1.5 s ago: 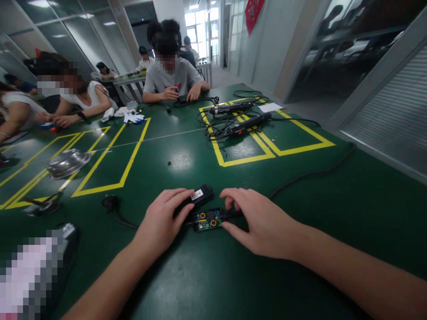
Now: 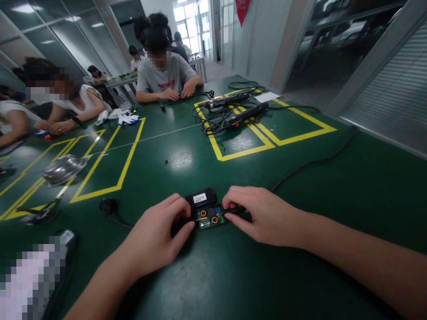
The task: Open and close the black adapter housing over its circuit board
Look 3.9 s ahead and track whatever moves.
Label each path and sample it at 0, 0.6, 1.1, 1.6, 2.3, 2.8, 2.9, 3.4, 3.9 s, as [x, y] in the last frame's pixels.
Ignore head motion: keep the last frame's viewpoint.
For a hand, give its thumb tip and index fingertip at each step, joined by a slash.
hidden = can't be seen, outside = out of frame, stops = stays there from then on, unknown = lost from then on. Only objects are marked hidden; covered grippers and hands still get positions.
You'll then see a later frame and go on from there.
black adapter cover with white label: [199, 198] [199, 198] [198, 195] [209, 216] [208, 214] [196, 197] stops
left hand: [190, 220]/[188, 222] [187, 226]/[188, 232] [191, 206]/[197, 196] [199, 228]/[213, 214] [200, 223]/[207, 208] [189, 211]/[189, 212] [192, 223]/[192, 225] [190, 223]/[192, 230] [189, 205]/[196, 195]
right hand: [228, 215]/[227, 214] [233, 212]/[233, 217] [230, 212]/[232, 217] [225, 227]/[215, 205] [224, 225]/[221, 208] [229, 216]/[229, 217] [229, 216]/[228, 217] [232, 214]/[230, 219] [230, 213]/[222, 207]

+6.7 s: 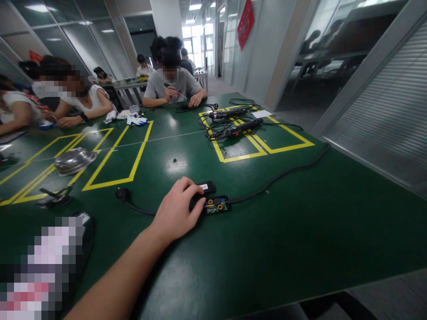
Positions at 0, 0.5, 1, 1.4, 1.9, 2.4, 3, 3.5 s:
black adapter cover with white label: [203, 188] [204, 188] [204, 188] [217, 204] [218, 204] [206, 190] stops
left hand: [203, 198]/[203, 196] [202, 198]/[204, 194] [198, 194]/[204, 186] [211, 212]/[220, 201] [214, 214]/[220, 201] [200, 198]/[199, 195] [203, 208]/[201, 210] [198, 207]/[200, 211]

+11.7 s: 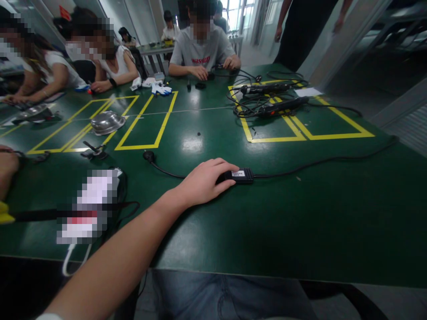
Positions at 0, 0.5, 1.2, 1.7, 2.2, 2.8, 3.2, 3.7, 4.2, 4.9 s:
black adapter cover with white label: [238, 174] [238, 175] [236, 175] [234, 175] [233, 171] [219, 161] [219, 161] [219, 161] [230, 169] [234, 174]
left hand: [233, 182]/[238, 172] [232, 181]/[238, 173] [230, 180]/[235, 173] [228, 182]/[234, 176] [227, 177]/[232, 169] [221, 182]/[221, 180] [219, 180]/[221, 183] [218, 172]/[221, 175] [224, 176]/[232, 170] [233, 181]/[239, 174]

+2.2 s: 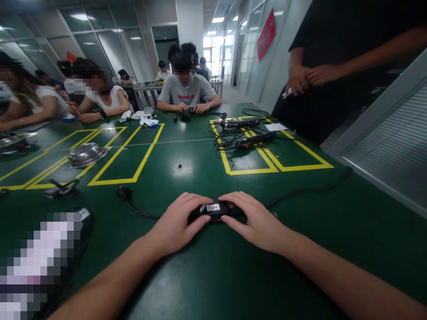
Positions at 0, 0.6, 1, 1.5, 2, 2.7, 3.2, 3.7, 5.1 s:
black adapter cover with white label: [213, 209] [200, 197] [200, 197] [199, 197] [209, 206] [214, 212] [215, 215] [216, 216] [202, 200]
left hand: [208, 216]/[212, 206] [202, 221]/[202, 219] [200, 219]/[202, 223] [198, 209]/[202, 213] [204, 214]/[213, 207] [213, 221]/[219, 212] [214, 224]/[219, 212] [213, 226]/[220, 217] [202, 221]/[199, 223]
right hand: [224, 216]/[218, 205] [228, 219]/[225, 215] [229, 217]/[225, 215] [232, 211]/[233, 218] [225, 222]/[223, 192] [227, 224]/[221, 210] [227, 225]/[223, 212] [228, 226]/[225, 215] [232, 221]/[232, 220]

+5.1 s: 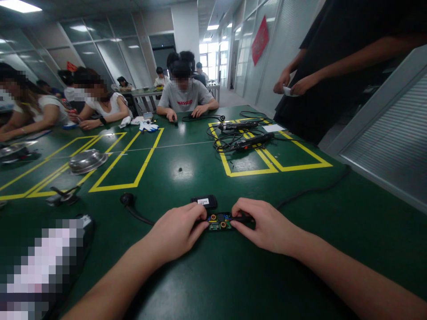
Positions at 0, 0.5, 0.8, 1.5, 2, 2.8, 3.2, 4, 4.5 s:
black adapter cover with white label: [204, 203] [204, 203] [202, 201] [217, 218] stops
left hand: [204, 225]/[202, 226] [204, 222]/[204, 227] [198, 209]/[208, 203] [214, 229]/[222, 221] [219, 228]/[224, 220] [218, 231]/[224, 222] [212, 227]/[220, 217] [217, 230]/[226, 219] [215, 230]/[224, 219]
right hand: [234, 223]/[234, 222] [236, 218]/[238, 223] [234, 217]/[235, 223] [230, 226]/[225, 217] [233, 224]/[229, 217] [232, 226]/[229, 220] [235, 237]/[224, 211] [229, 229]/[224, 218] [229, 231]/[224, 219]

